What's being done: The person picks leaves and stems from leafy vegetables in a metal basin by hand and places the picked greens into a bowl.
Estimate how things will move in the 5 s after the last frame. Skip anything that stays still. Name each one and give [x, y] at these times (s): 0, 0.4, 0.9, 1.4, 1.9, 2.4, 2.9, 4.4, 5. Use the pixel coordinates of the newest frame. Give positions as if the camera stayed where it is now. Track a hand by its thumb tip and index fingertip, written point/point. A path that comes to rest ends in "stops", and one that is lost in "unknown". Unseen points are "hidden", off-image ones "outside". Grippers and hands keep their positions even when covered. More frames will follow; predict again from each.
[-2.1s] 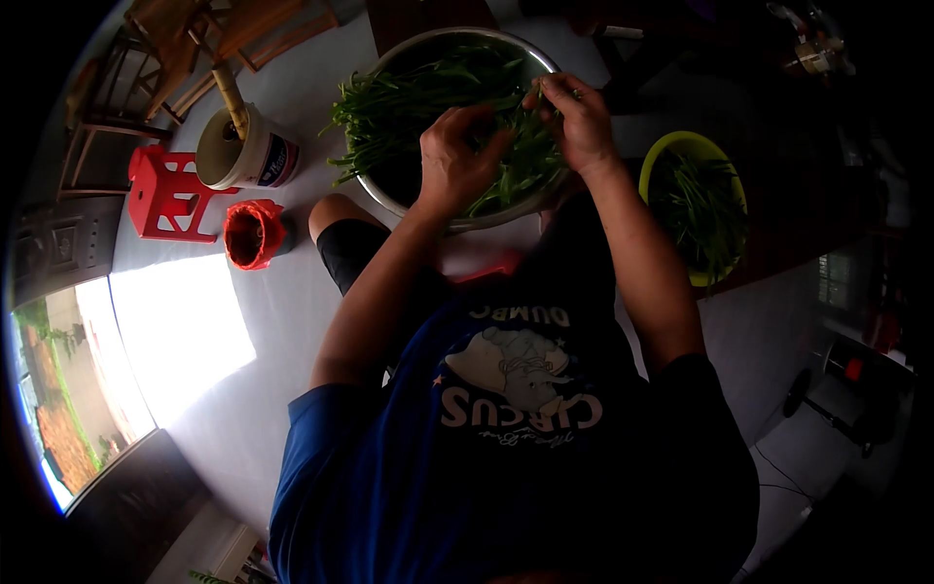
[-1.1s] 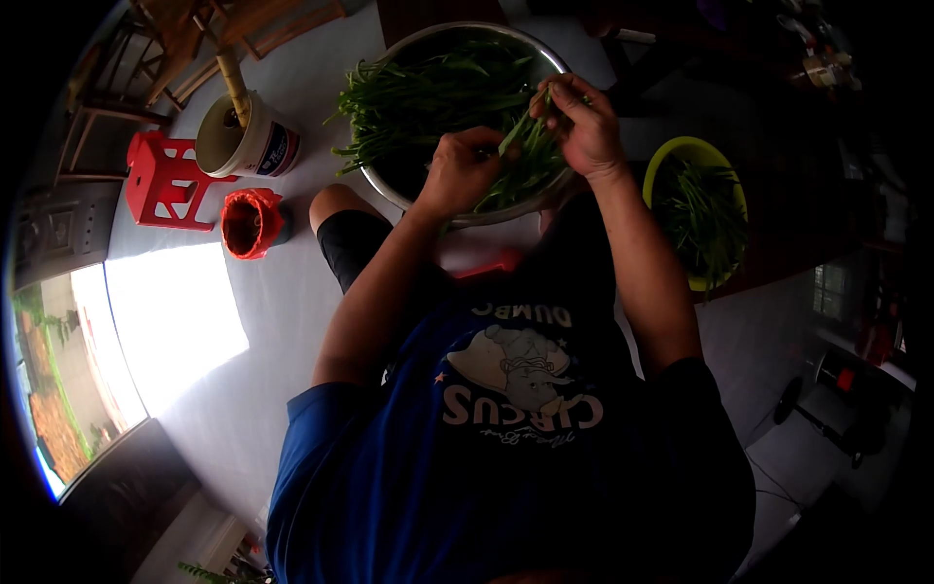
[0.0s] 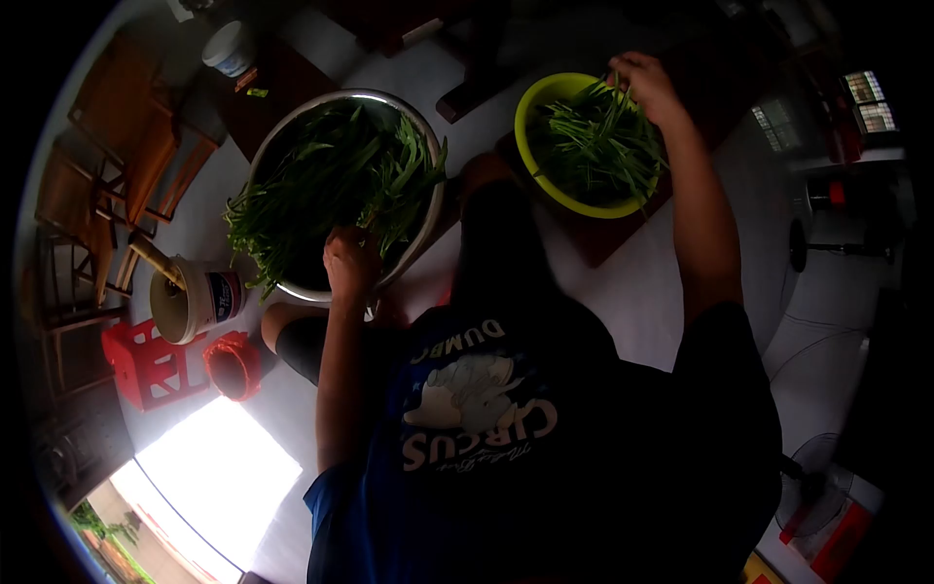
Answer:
handful of picked green stems and leaves: [606, 105] [595, 123] hidden hidden hidden hidden hidden hidden hidden
leafy green vegetable stalk: hidden hidden hidden hidden hidden hidden [243, 206] [277, 229] [297, 237]
left hand: [369, 234]/[364, 236] [368, 234]/[368, 228] [359, 236]/[361, 235] [394, 242]/[384, 226] [389, 235]/[382, 233] [342, 225]/[339, 224] [232, 205]/[221, 202] [273, 239]/[272, 242] [258, 252]/[267, 255]
right hand: [612, 60]/[608, 65] [587, 100]/[594, 84] [576, 139]/[584, 109] [445, 220]/[438, 191] [407, 209]/[399, 208] [375, 236]/[373, 231] [409, 235]/[409, 231] [289, 234]/[294, 236] [326, 218]/[323, 207]

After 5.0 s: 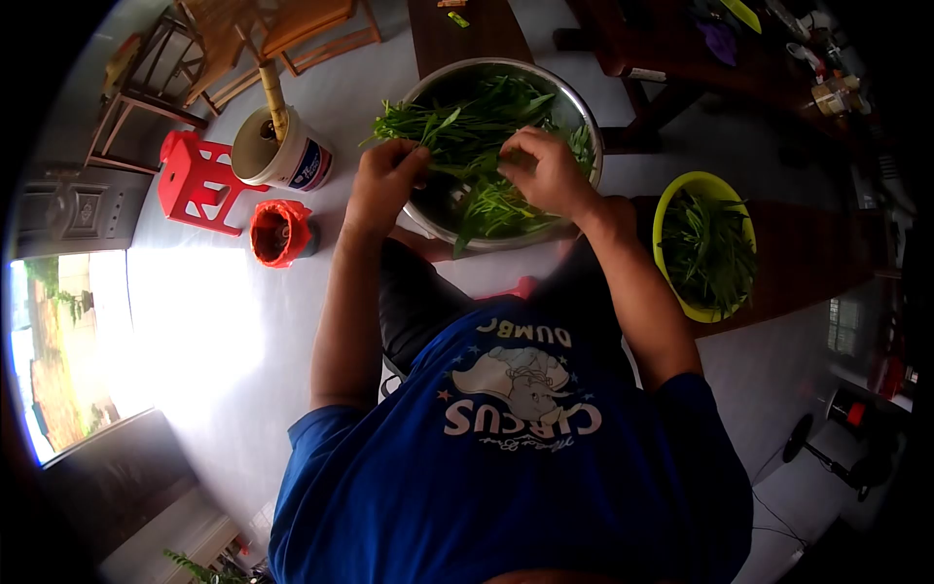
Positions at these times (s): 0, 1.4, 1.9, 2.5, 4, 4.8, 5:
leafy green vegetable stalk: [467, 164] [493, 145] [481, 161] [481, 162] [483, 142] hidden hidden
left hand: [424, 150]/[426, 159] [455, 167]/[459, 175] [467, 177]/[464, 176] [471, 173]/[467, 171] [440, 160]/[449, 164] [504, 204]/[498, 184] [512, 202]/[505, 180]
right hand: [502, 166]/[506, 155] [520, 148]/[523, 139] [494, 161]/[492, 154] [497, 166]/[493, 156] [683, 150]/[672, 146] [718, 249]/[725, 237] [720, 249]/[731, 234]

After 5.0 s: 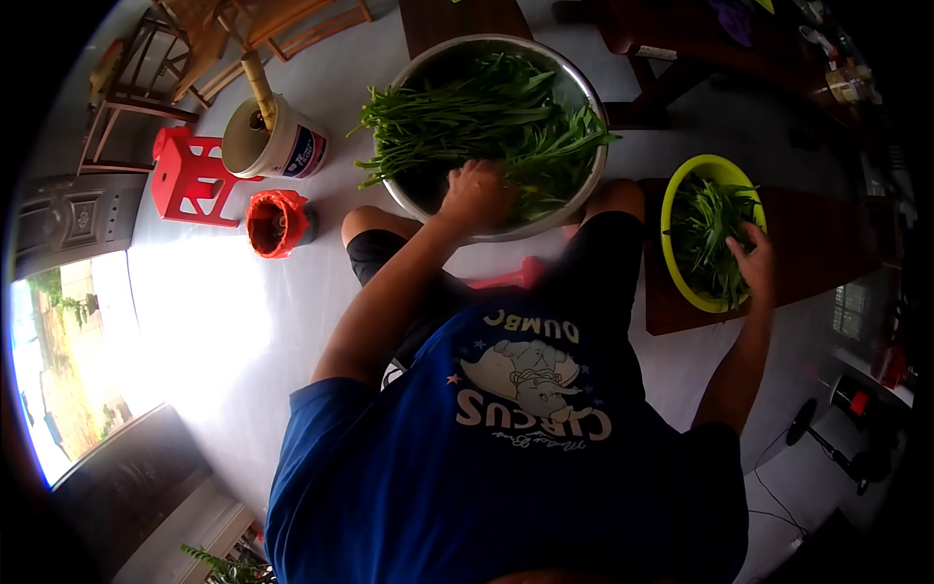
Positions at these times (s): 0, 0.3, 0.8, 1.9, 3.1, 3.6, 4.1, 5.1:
bunch of long leafy green stalks: hidden hidden hidden hidden [451, 93] [431, 75] [451, 91] [439, 100]
left hand: [512, 191]/[503, 167] [532, 216]/[526, 189] [544, 224]/[527, 183] [420, 96]/[413, 85] [421, 95]/[413, 91] [385, 122]/[387, 136] [399, 156]/[404, 156] [409, 157]/[425, 159]
right hand: [731, 239]/[743, 224] [737, 240]/[752, 229] [539, 187]/[542, 178] [508, 207]/[520, 185] [476, 172]/[472, 133] [476, 181]/[482, 179] [547, 129]/[546, 124] [513, 144]/[517, 142]

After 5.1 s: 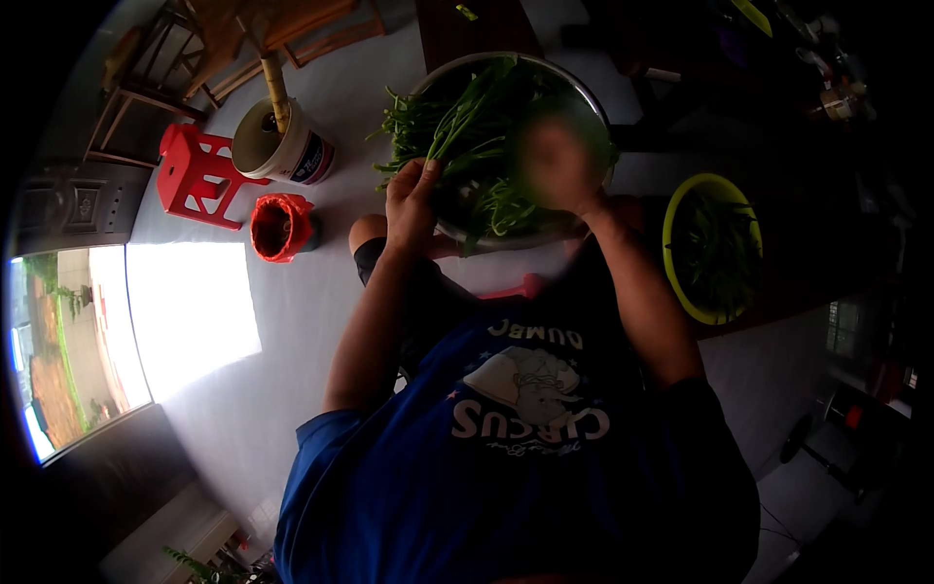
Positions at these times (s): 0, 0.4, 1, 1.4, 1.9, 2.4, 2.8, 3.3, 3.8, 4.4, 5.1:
bunch of long leafy green stalks: [464, 108] [445, 111] [445, 111] [440, 113] [444, 107] [454, 108] [475, 121] [466, 119] [476, 133] [463, 126] [479, 126]
left hand: [433, 160]/[447, 163] [437, 162]/[441, 168] [440, 162]/[437, 168] [432, 164]/[428, 166] [436, 162]/[429, 164] [444, 166]/[440, 172] [446, 181]/[445, 181] [450, 185]/[449, 176] [448, 181]/[456, 179] [444, 171]/[450, 172] [459, 177]/[456, 174]
right hand: [532, 153]/[535, 152] [528, 151]/[529, 158] [547, 147]/[537, 145] [595, 108]/[586, 109] [472, 175]/[464, 160] [484, 154]/[488, 159] [522, 113]/[523, 92] [524, 145]/[525, 127] [531, 127]/[531, 128] [528, 142]/[532, 140] [504, 159]/[508, 151]

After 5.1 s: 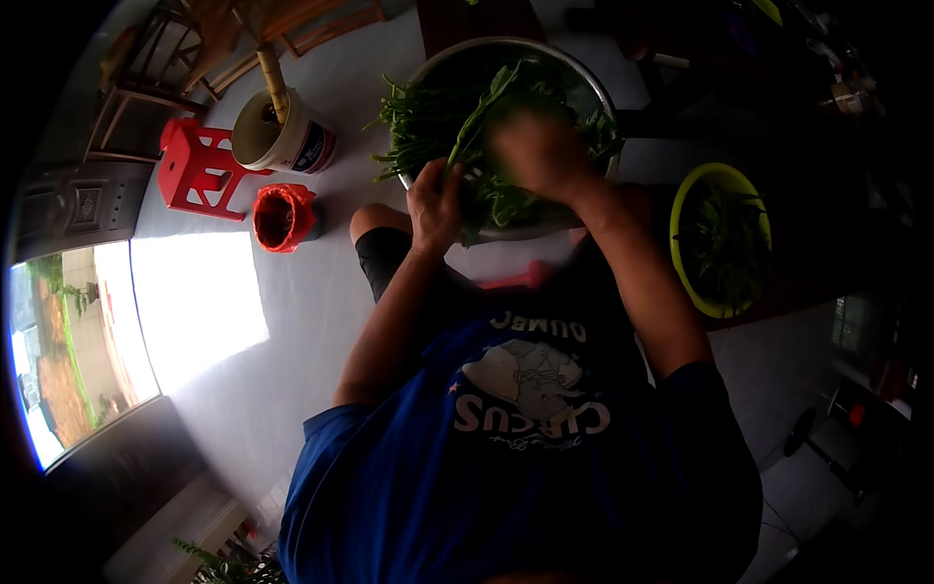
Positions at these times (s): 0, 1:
bunch of long leafy green stalks: [477, 114] [506, 114]
left hand: [457, 167]/[455, 163] [483, 172]/[482, 167]
right hand: [504, 148]/[508, 140] [541, 122]/[540, 125]

